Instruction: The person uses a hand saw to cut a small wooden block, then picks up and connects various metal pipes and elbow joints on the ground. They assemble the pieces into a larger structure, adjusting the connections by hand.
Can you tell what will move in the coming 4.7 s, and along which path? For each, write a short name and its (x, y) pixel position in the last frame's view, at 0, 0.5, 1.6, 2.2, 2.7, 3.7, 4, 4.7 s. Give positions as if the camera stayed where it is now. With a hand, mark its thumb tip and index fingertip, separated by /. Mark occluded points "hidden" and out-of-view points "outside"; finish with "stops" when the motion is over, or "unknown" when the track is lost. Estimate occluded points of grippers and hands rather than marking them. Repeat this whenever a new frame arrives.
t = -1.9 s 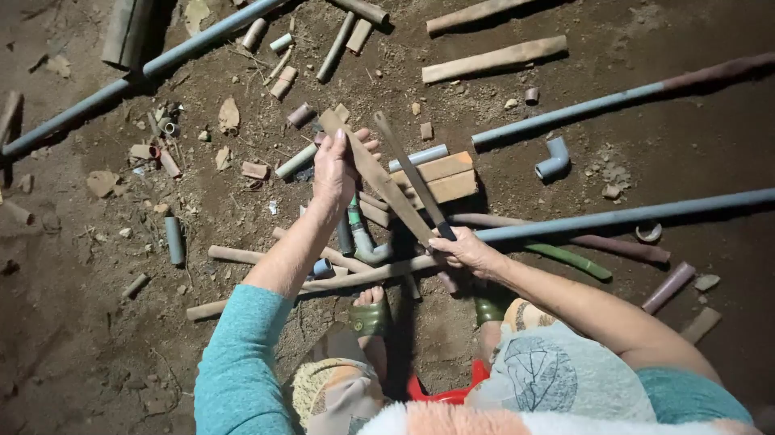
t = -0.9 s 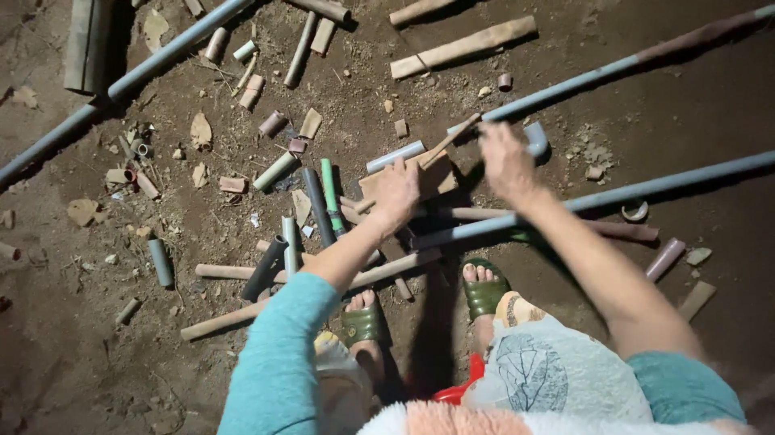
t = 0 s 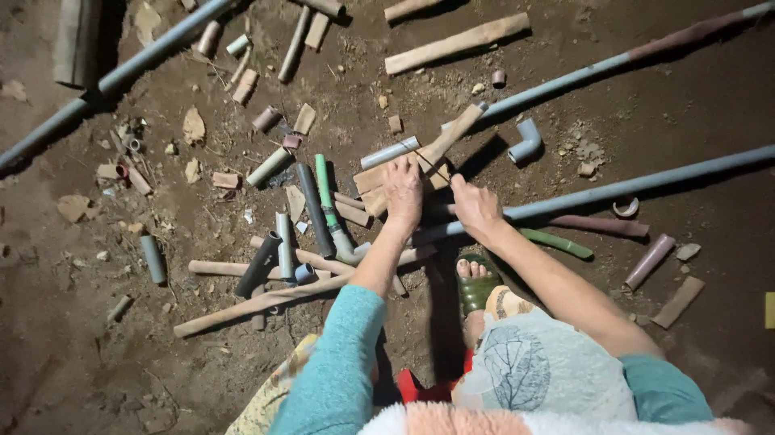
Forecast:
hand saw with dark handle: (436, 151) (436, 172) (425, 151) (423, 152) (418, 157) (428, 163) stops
left hand: (421, 175)/(413, 163) (416, 173)/(416, 166) (413, 167)/(404, 166) (406, 168)/(405, 155) stops
right hand: (450, 184)/(460, 193) (455, 205)/(461, 202) (457, 190)/(463, 189) (451, 185)/(450, 179) (445, 180)/(443, 176) (448, 192)/(446, 184) (442, 177)/(437, 171) (448, 182)/(442, 182)

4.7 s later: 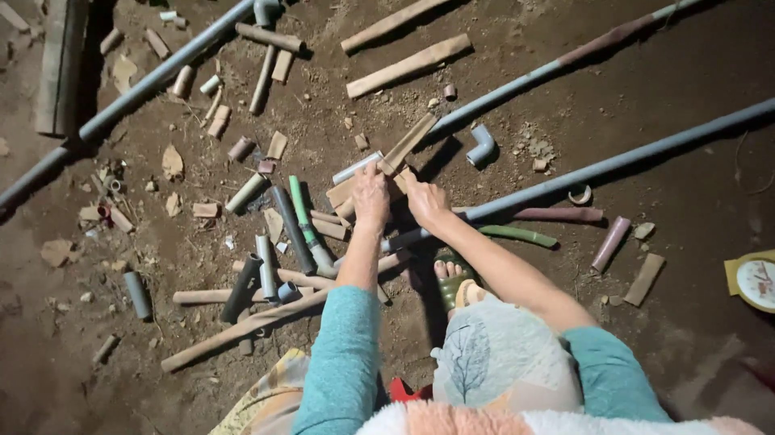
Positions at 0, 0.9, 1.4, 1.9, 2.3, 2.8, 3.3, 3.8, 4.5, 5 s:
hand saw with dark handle: (387, 163) (403, 198) (403, 198) (403, 198) (397, 168) (391, 161) (400, 170) (395, 173) (406, 169) (393, 163)
left hand: (377, 182)/(382, 178) (379, 176)/(375, 174) (145, 146)/(165, 137) (41, 47)/(73, 54) (376, 186)/(362, 174) (385, 183)/(383, 183) (381, 180)/(382, 179) stops
right hand: (414, 187)/(411, 189) (375, 252)/(372, 233) outside (379, 428)/(386, 410) (430, 207)/(440, 188) (427, 208)/(431, 187) (425, 203)/(434, 197) (428, 199)/(434, 199) (430, 194)/(440, 200) (418, 183)/(428, 190)

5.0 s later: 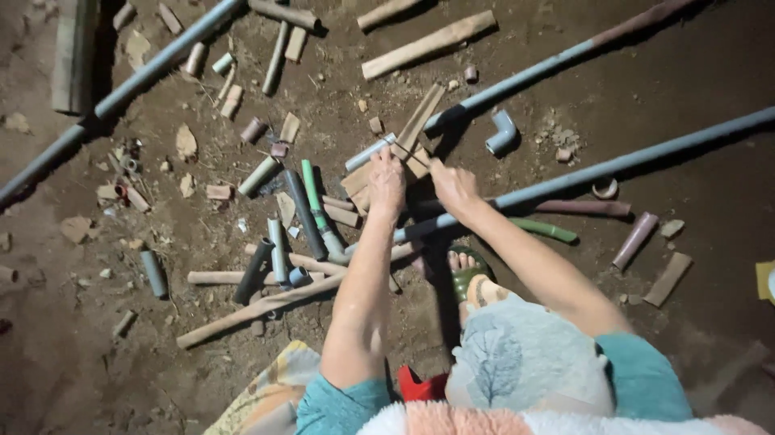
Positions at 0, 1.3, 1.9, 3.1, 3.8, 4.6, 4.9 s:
hand saw with dark handle: (409, 151) (414, 160) (427, 167) (419, 156) (407, 153) (412, 167) (402, 157)
right hand: (433, 171)/(443, 179) (440, 184)/(446, 183) (445, 186)/(454, 193) (440, 188)/(444, 186) (430, 182)/(439, 184) (437, 189)/(440, 192) (427, 184)/(429, 187)

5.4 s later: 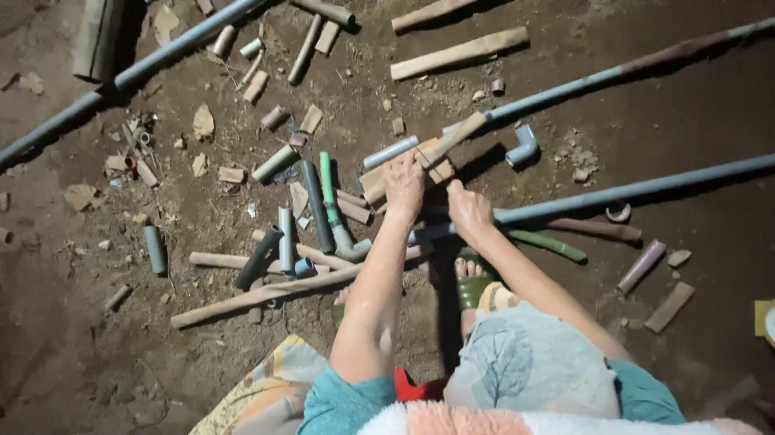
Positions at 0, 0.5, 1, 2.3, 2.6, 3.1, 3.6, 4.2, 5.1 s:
hand saw with dark handle: (434, 167) (436, 169) (428, 157) (449, 162) (445, 171) (449, 149) (453, 160) (438, 167) (441, 171)
flattened tan pipe piece: (426, 157) (424, 152) (425, 150) (423, 150) (421, 146) stops
right hand: (453, 192)/(453, 188) (453, 195)/(457, 196) (445, 173)/(447, 187) (462, 184)/(471, 194) (454, 192)/(465, 195) (455, 191)/(461, 187) (460, 190)/(469, 197) (450, 189)/(455, 195) (462, 195)/(469, 203)

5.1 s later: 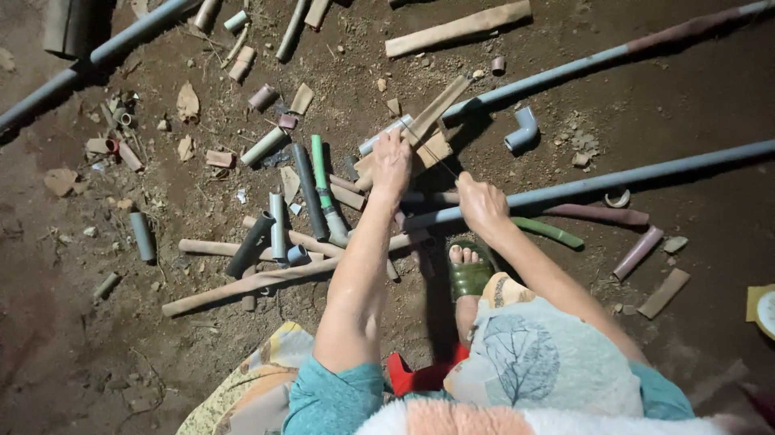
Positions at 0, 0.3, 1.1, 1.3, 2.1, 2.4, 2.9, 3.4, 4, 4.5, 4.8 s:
hand saw with dark handle: (438, 161) (421, 143) (428, 154) (433, 154) (461, 148) (443, 159) (427, 152) (437, 159) (435, 161) (488, 141) (518, 129)
flattened tan pipe piece: (413, 132) (414, 131) (413, 136) (415, 133) (412, 123) (412, 133) (410, 134) (415, 132) (409, 136) (317, 169) (348, 185)
left hand: (404, 150)/(403, 147) (404, 149)/(403, 148) (405, 154)/(403, 152) (405, 153)/(404, 148) (396, 147)/(394, 140) (399, 148)/(394, 147) (394, 148)/(396, 149) (398, 147)/(400, 148) (394, 143)/(393, 143) (323, 177)/(323, 181) (350, 193)/(339, 182)
right hand: (460, 185)/(467, 193) (442, 172)/(443, 171) (446, 187)/(453, 184) (454, 185)/(456, 186) (483, 189)/(490, 198) (460, 181)/(469, 191) (448, 171)/(456, 180) (453, 182)/(460, 187) (466, 199)/(474, 208) (537, 182)/(540, 174) (530, 193)/(541, 174)

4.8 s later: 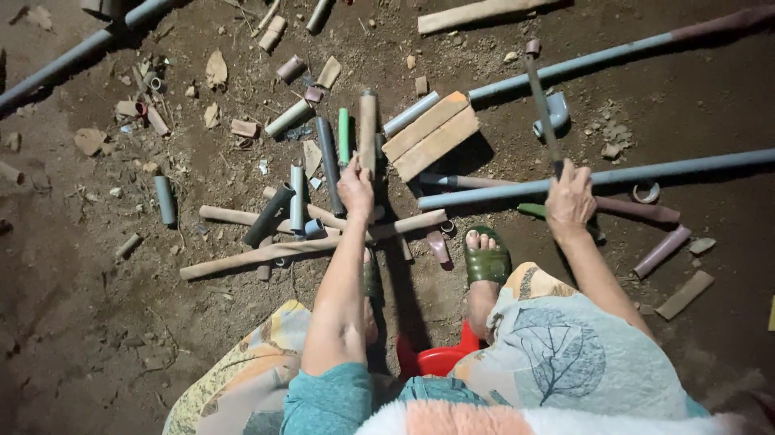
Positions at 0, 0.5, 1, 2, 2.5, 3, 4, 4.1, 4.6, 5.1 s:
hand saw with dark handle: (544, 111) (524, 122) (524, 122) (524, 122) (522, 115) (428, 83) (434, 75) stops
curved gray pipe ring piece: (645, 193) (645, 193) (546, 172) (400, 140) (381, 139) (384, 152) (434, 154) (435, 174) (437, 180) (422, 135)
left hand: (366, 168)/(356, 156) (330, 169)/(325, 160) (326, 124)/(327, 99) (389, 125)/(396, 107) (375, 133)/(374, 120) (378, 145)/(379, 133) (445, 112)/(447, 103) (446, 122)/(448, 112) (446, 127)/(449, 119) (426, 119)/(427, 112)
right hand: (551, 178)/(564, 159) (514, 196)/(516, 190) (656, 177)/(657, 182) (440, 106)/(440, 102) (517, 164)/(530, 152) (464, 91)/(458, 76) outside outside outside (530, 103)/(536, 109)

